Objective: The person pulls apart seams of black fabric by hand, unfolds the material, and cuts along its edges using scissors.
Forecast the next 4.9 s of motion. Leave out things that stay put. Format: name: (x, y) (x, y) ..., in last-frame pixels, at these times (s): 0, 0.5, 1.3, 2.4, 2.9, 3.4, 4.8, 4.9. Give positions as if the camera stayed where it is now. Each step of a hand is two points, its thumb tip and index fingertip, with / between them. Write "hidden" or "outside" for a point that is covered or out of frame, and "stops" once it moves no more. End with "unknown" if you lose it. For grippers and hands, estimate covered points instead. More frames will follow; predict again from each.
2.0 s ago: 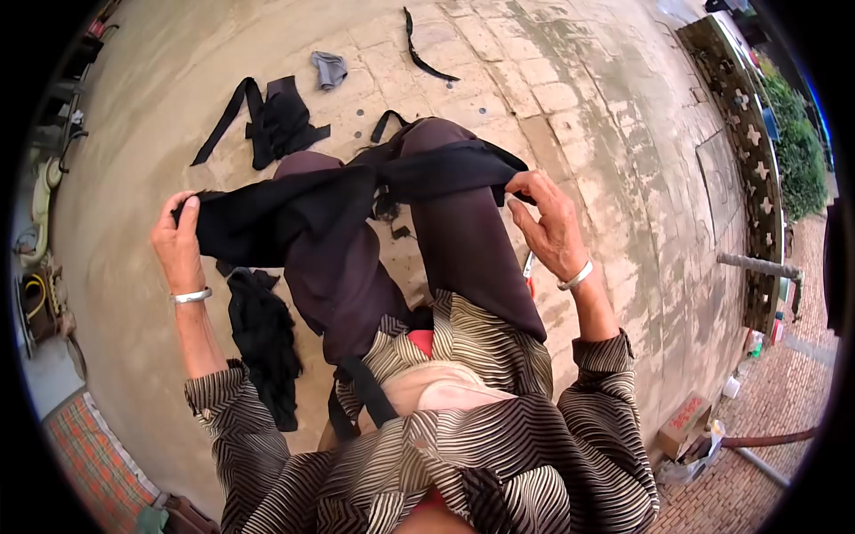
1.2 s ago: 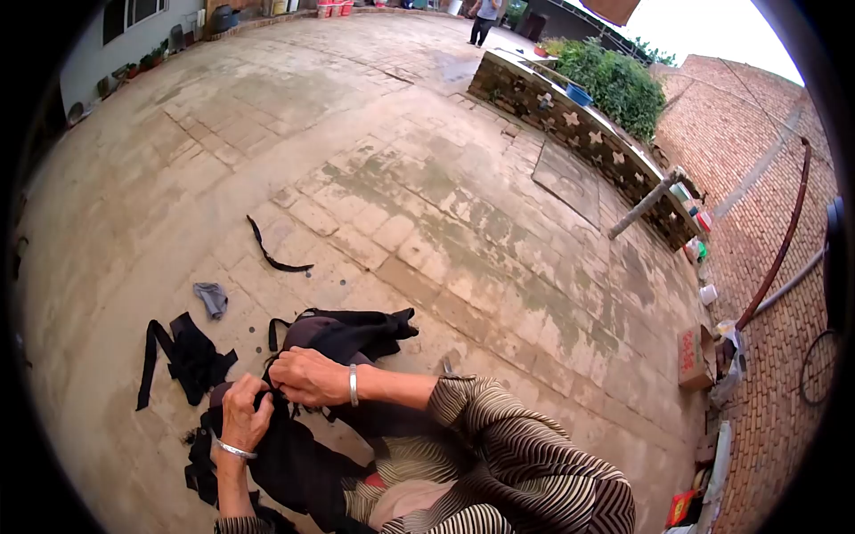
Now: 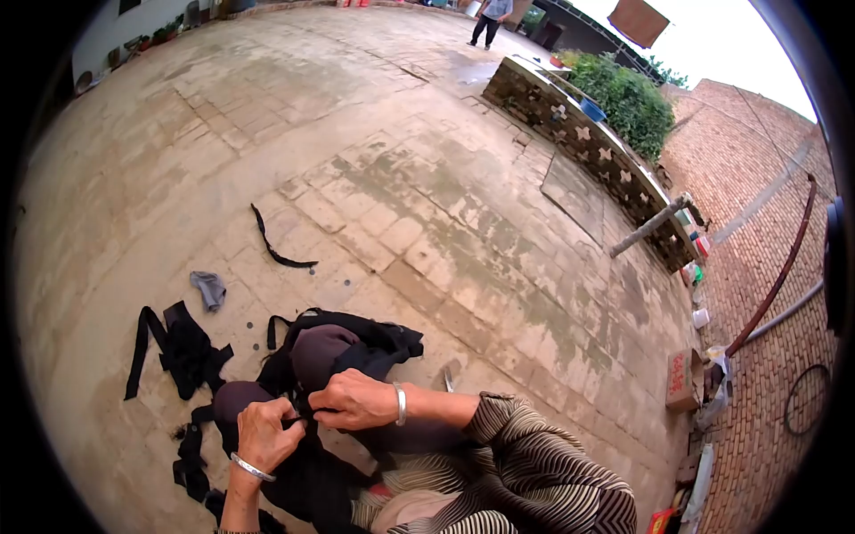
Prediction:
black fabric panel: (294, 394) (291, 389) (288, 390) (292, 395) (292, 395) (319, 437) (217, 435) (216, 431)
left hand: (294, 419)/(286, 416) (307, 419)/(297, 416) (304, 427)/(303, 431) (306, 428)/(306, 434) (305, 434)/(307, 432) (302, 472)/(307, 467) (173, 439)/(178, 406) (178, 438)/(177, 405)
right hand: (320, 417)/(333, 410) (312, 413)/(322, 407) (314, 425)/(325, 416) (319, 427)/(328, 422) (326, 428)/(329, 420) (357, 411)/(360, 404) (225, 413)/(210, 405) (219, 407)/(208, 398)

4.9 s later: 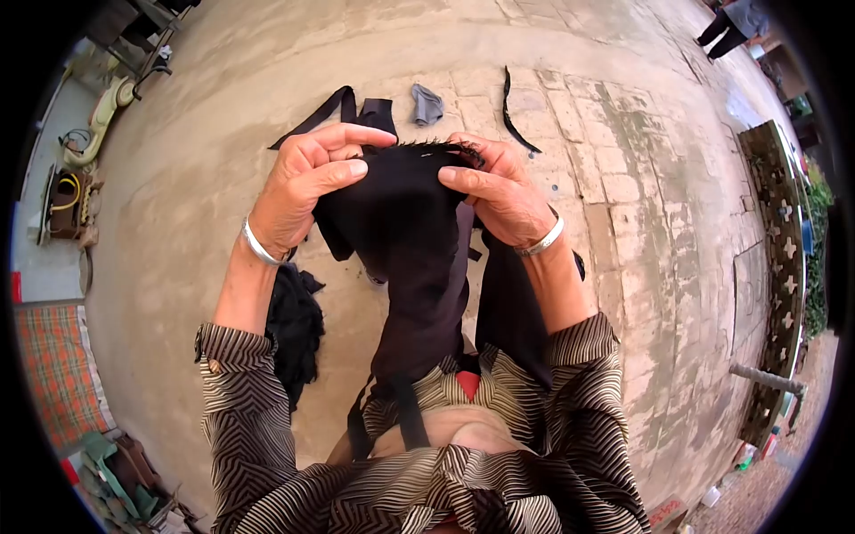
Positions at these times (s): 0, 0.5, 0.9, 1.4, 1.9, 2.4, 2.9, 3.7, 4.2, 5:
black fabric panel: (394, 200) (414, 213) (448, 184) (494, 135) (469, 226) (469, 238) stops
left hand: (365, 168)/(386, 142) (393, 179)/(408, 153) (368, 200)/(367, 194) (364, 153)/(364, 153) (370, 281)/(390, 266) (389, 319)/(398, 302) (447, 303)/(476, 307) (456, 288)/(481, 299) (482, 282)/(503, 293) (474, 286)/(497, 297)
right hand: (442, 173)/(435, 158) (447, 179)/(441, 167) (514, 108)/(510, 104) (675, 73)/(672, 68) (608, 269)/(606, 264) (578, 287)/(574, 279) (509, 327)/(496, 327) (492, 331)/(486, 338) (625, 305)/(651, 291) (561, 287)/(564, 295)

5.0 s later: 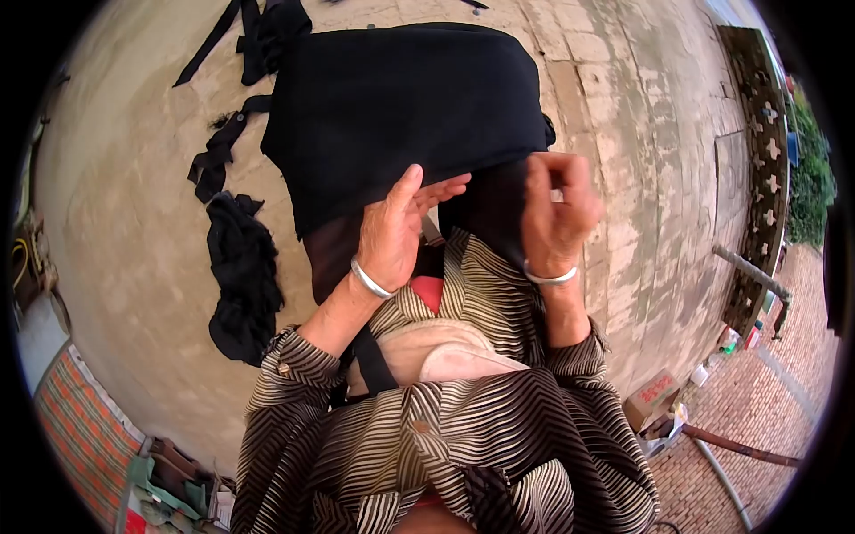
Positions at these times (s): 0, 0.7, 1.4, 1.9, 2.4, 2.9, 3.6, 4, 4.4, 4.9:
black fabric panel: (401, 109) (401, 109) (401, 109) (393, 110) (393, 116) (396, 101) outside (445, 97) (435, 143) (398, 141)
orange fabric label: hidden hidden hidden hidden hidden hidden hidden (285, 58) (259, 82) (257, 95)
left hand: (412, 168)/(449, 177) (287, 229)/(310, 229) (266, 230)/(293, 250) (282, 239)/(296, 254) (317, 277)/(308, 288) (194, 270)/(197, 261) unknown
right hand: (538, 157)/(544, 167) (390, 211)/(377, 219) (420, 242)/(437, 247) (318, 259)/(297, 235) (351, 230)/(340, 217) (590, 87)/(579, 45) unknown

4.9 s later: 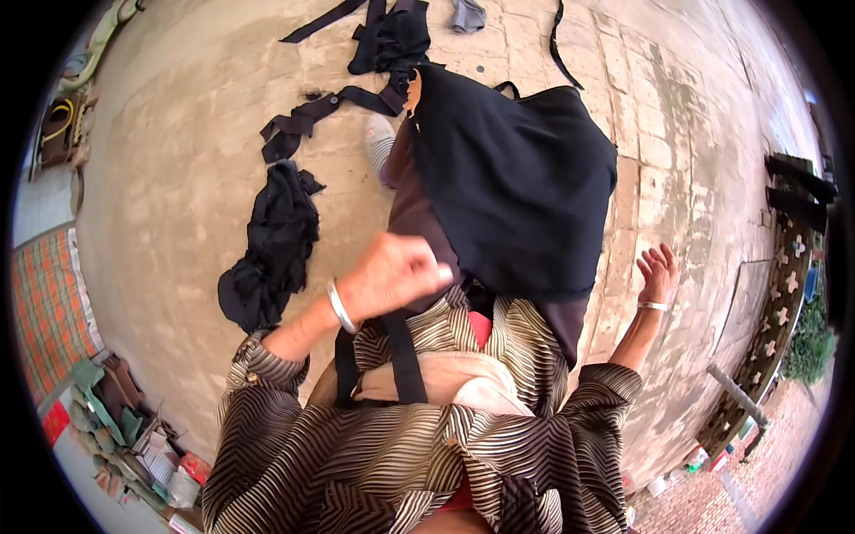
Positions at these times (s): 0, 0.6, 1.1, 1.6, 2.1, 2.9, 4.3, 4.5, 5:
black fabric panel: (514, 187) (506, 171) (538, 174) (544, 174) (548, 173) (523, 168) (517, 178) (522, 182) (519, 174)
orange fabric label: (413, 92) (409, 96) (423, 91) (454, 88) (449, 96) hidden hidden hidden hidden
left hand: (445, 274)/(433, 277) (423, 117)/(405, 84) (436, 114)/(409, 65) (452, 119)/(430, 88) (441, 115)/(438, 116) (412, 100)/(410, 106) (406, 117)/(416, 123) (407, 111)/(419, 117) (417, 124)/(424, 117)
right hand: (657, 255)/(661, 241) (528, 170)/(518, 149) (440, 118)/(446, 95) (460, 104)/(457, 100) (459, 105)/(453, 105) (682, 122)/(706, 104) (630, 133)/(640, 108) (629, 155)/(646, 127) (621, 202)/(627, 199)

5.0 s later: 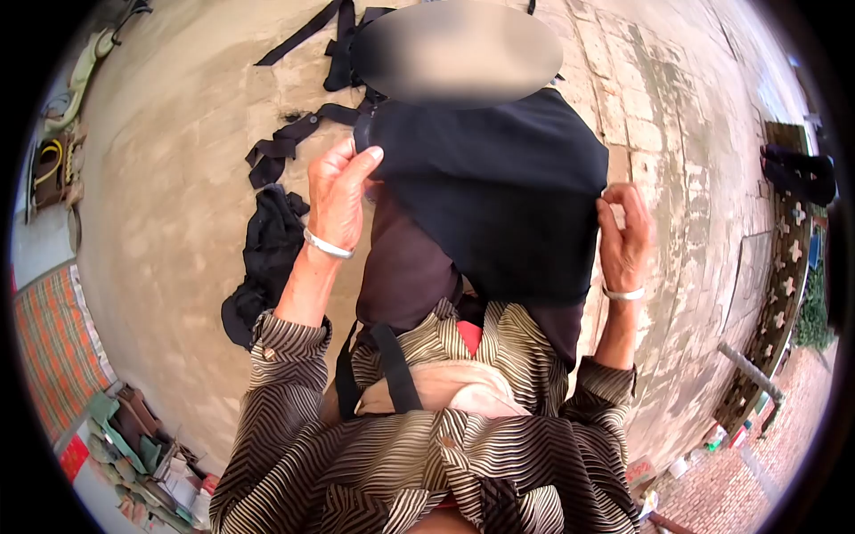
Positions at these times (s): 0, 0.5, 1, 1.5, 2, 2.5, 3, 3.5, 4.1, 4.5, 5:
black fabric panel: (494, 187) (485, 205) (489, 201) (465, 207) (498, 200) (506, 201) (509, 205) (518, 207) (589, 216) (662, 211) (801, 250)
left hand: (381, 150)/(388, 142) (396, 253)/(400, 253) (386, 228)/(388, 237) (380, 200)/(386, 193) (314, 165)/(302, 145) (409, 168)/(394, 110) (435, 136)/(461, 97) (462, 119)/(472, 112) (416, 112)/(404, 108) outside unknown
right hand: (606, 205)/(611, 202) (610, 284)/(610, 281) (423, 248)/(395, 215) (453, 166)/(446, 153) (445, 195)/(428, 187) (450, 220)/(433, 207) (598, 166)/(608, 137) (567, 147)/(565, 122) (695, 189)/(698, 179) (775, 199)/(774, 191) (802, 297)/(808, 285)

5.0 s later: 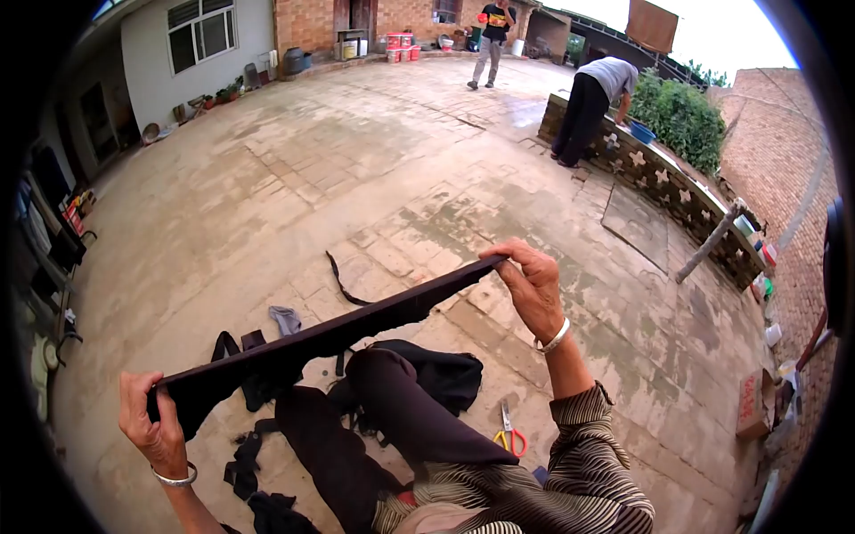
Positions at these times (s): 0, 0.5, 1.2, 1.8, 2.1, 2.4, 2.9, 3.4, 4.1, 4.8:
black fabric panel: (327, 336) (430, 321) (503, 308) (363, 412) (363, 416) (374, 416) (380, 412) (388, 410) (395, 395) (385, 392)
scissors with red and yellow handles: (508, 433) (508, 433) (508, 433) (508, 433) (508, 433) (508, 433) (508, 433) (508, 433) (508, 433) (498, 416)
left hand: (155, 387)/(155, 378) (333, 433)/(327, 427) (487, 430)/(482, 424) (432, 465)/(441, 464) (435, 457)/(447, 455) (439, 457)/(450, 455) (446, 458)/(455, 458) (458, 459)/(461, 459) (464, 439)/(470, 440) (465, 427)/(460, 426)
right hand: (499, 262)/(488, 254) (534, 190)/(528, 195) (542, 135)/(529, 136) (335, 359)/(318, 348) (458, 418)/(466, 426) (457, 446)/(460, 463) (459, 460)/(462, 454) (504, 434)/(502, 434) (503, 438)/(512, 434) (496, 436)/(507, 430)

